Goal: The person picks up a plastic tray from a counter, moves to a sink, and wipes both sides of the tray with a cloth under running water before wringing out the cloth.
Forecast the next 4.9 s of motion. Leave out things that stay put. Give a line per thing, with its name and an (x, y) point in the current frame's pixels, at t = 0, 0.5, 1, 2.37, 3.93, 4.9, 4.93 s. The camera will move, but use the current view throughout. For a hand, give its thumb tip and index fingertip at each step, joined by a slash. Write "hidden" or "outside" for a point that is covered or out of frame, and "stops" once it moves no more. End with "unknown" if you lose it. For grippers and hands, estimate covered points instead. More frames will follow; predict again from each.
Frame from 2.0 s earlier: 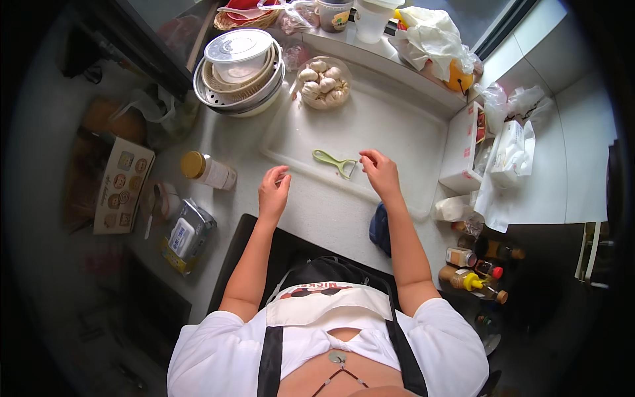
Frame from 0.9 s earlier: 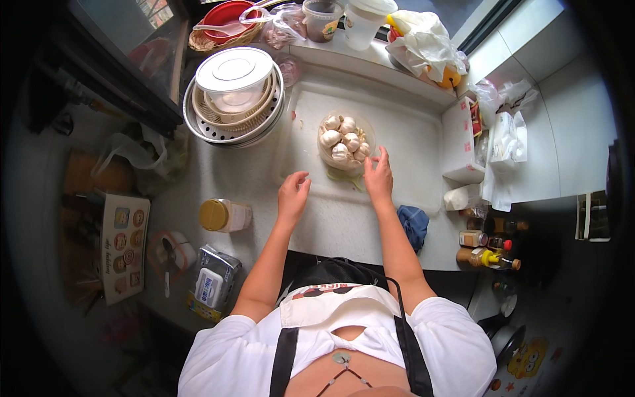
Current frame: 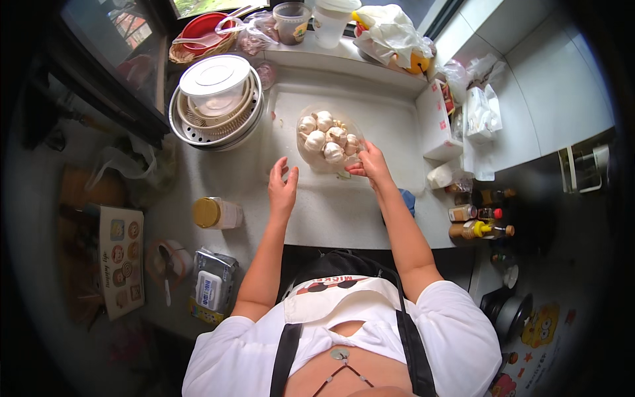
clear container of garlic bulbs: (328, 138) (398, 214) (474, 290) (500, 278) stops
green vegetable peeler: (342, 176) (342, 176) (342, 176) (342, 176) (342, 176) (364, 171) (369, 174)
blue cloth: (407, 202) (407, 202) (407, 202) (407, 202) (390, 214) stops
left hand: (295, 168)/(286, 159) (364, 206)/(361, 193) (458, 275)/(457, 266) (479, 272)/(477, 270) (316, 181)/(313, 175) (350, 185)/(344, 185) (356, 190)/(350, 190)
right hand: (362, 156)/(356, 140) (415, 235)/(413, 212) (467, 303)/(473, 287) (487, 289)/(484, 292) (401, 218)/(399, 207) (403, 225)/(402, 216) (404, 226)/(402, 217)

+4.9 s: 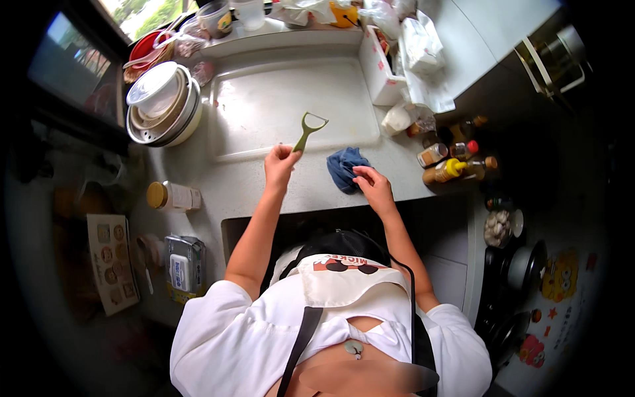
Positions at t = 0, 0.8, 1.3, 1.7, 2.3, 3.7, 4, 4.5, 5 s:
green vegetable peeler: (308, 132) (416, 186) (493, 235) (503, 244) (507, 239) stops
large translucent plastic tray: (292, 105) (292, 105) (292, 105) (292, 105) (292, 105) (292, 105) (292, 105) (287, 116) (294, 147)
left hand: (297, 151)/(292, 152) (411, 206)/(409, 205) (483, 250)/(482, 243) (489, 248)/(487, 245) (469, 231)/(468, 229) (246, 157)/(249, 160) (245, 152)/(250, 158) (240, 153)/(246, 157) (252, 188)/(255, 190)
right hand: (359, 178)/(356, 170) (434, 216)/(430, 211) (482, 253)/(480, 252) (496, 253)/(493, 255) (496, 242)/(495, 242) (370, 141)/(367, 141) (372, 134)/(368, 138) (375, 140)/(368, 145) (391, 164)/(383, 166)

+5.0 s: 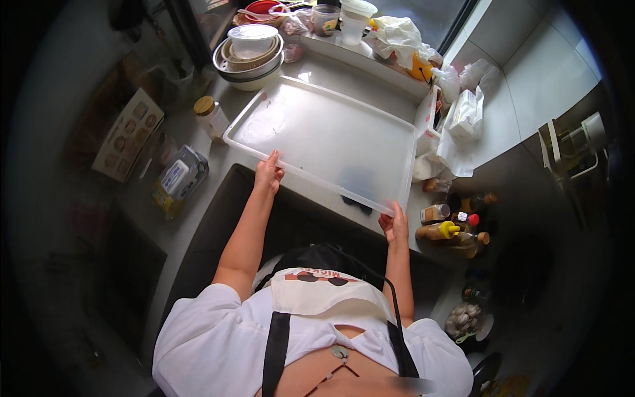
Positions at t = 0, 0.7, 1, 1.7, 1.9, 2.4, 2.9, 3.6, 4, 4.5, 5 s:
large translucent plastic tray: (325, 140) (299, 200) (270, 268) (249, 345) (249, 354) (240, 363) (225, 369) (216, 381) (220, 377) stops
left hand: (275, 150)/(277, 154) (253, 251)/(255, 243) (248, 319)/(248, 307) (244, 374)/(245, 369) (246, 375)/(248, 372) (240, 375)/(239, 374) (233, 375)/(233, 374) (221, 388)/(220, 386) (225, 383)/(223, 380) (228, 386)/(227, 384) (221, 389)/(228, 386)
right hand: (396, 202)/(388, 201) (407, 231)/(397, 229) (405, 271)/(392, 262) (312, 307)/(316, 307) (288, 322)/(295, 322) (265, 355)/(270, 354) (234, 376)/(239, 368) (235, 376)/(237, 371) (242, 370)/(245, 365) (237, 374)/(241, 368) (248, 374)/(247, 367)

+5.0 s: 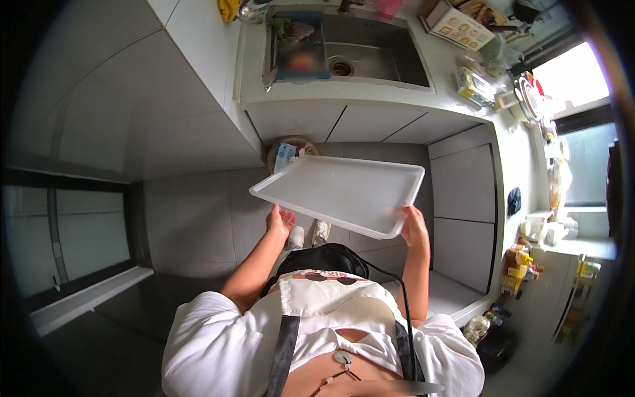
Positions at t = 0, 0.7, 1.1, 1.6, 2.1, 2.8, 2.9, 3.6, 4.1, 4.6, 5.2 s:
large translucent plastic tray: (342, 193) (398, 190) (405, 123) (376, 97) (354, 99) (353, 82) (356, 80) (357, 78) (360, 74) (357, 72) (352, 76)
left hand: (275, 202)/(281, 207) (292, 178)/(296, 175) (323, 124)/(319, 120) (342, 144)/(332, 132) (302, 146)/(293, 138) (329, 141)/(325, 139) (335, 140)/(333, 139) (328, 140)/(326, 139) (325, 112)/(307, 111) (353, 49)/(346, 40) (351, 59)/(343, 52)
right hand: (404, 206)/(395, 203) (479, 255)/(472, 234) (443, 178)/(435, 172) (404, 154)/(391, 159) (397, 144)/(398, 140) (388, 131)/(389, 134) (395, 129)/(395, 134) (394, 57)/(390, 58) (391, 48)/(386, 49) (371, 21)/(366, 18) (358, 11)/(354, 5)

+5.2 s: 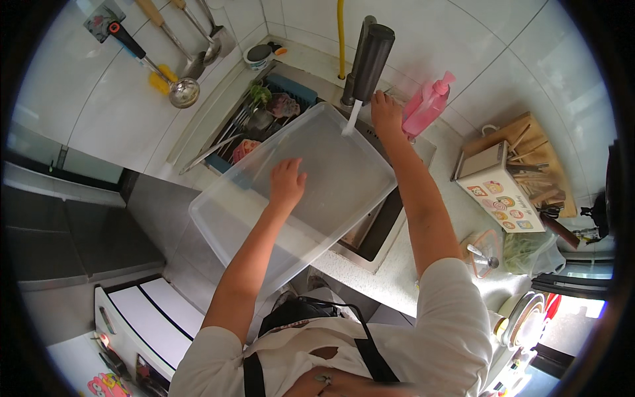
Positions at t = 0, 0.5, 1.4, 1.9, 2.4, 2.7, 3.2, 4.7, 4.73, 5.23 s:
large translucent plastic tray: (293, 195) (286, 203) (305, 209) (305, 209) (305, 209) (305, 209) (305, 209) (297, 218) (297, 218) (285, 212)
blue cloth: outside outside outside (406, 396) (407, 374) (360, 335) (315, 249) (351, 204) (351, 204) (343, 209)
left hand: (303, 175)/(300, 160) (297, 211)/(297, 197) (300, 294)/(305, 285) (360, 353)/(365, 349) (321, 341)/(320, 337) (287, 305)/(288, 297) (286, 258)/(284, 253) (248, 254)/(226, 238) (250, 255)/(229, 236) (221, 251)/(208, 230)
right hand: (377, 106)/(376, 96) (369, 196)/(368, 190) (376, 363)/(379, 358) (398, 395)/(409, 395) (409, 376)/(421, 371) (375, 334)/(388, 320) (324, 260)/(327, 250) (339, 225)/(343, 210) (339, 225)/(343, 210) (326, 234)/(332, 216)

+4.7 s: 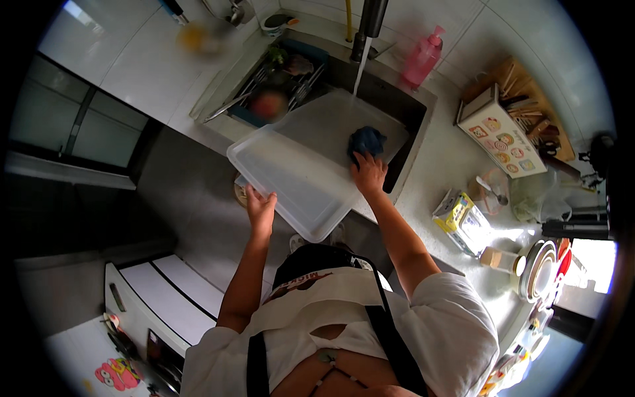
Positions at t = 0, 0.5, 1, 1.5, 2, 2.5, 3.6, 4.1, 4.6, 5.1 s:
large translucent plastic tray: (316, 160) (306, 152) (308, 144) (308, 140) (314, 140) (315, 141) (319, 148) stops
blue cloth: (366, 144) (362, 144) (336, 145) (255, 126) (291, 101) (333, 98) (377, 139) (388, 121) (385, 133) (380, 132)
left hand: (273, 193)/(251, 178) (245, 188)/(232, 169) (230, 154)/(223, 144) (235, 143)/(225, 129) (260, 147)/(262, 132) (270, 147)/(263, 134) (275, 148)/(267, 131) (281, 152)/(267, 132) stops
right hand: (355, 166)/(358, 153) (345, 172)/(349, 155) (331, 167)/(331, 148) (269, 156)/(259, 137) (293, 132)/(291, 114) (329, 115)/(323, 103) (378, 169)/(379, 151) (402, 124)/(411, 112) (391, 142)/(402, 129) (375, 149)/(384, 136)

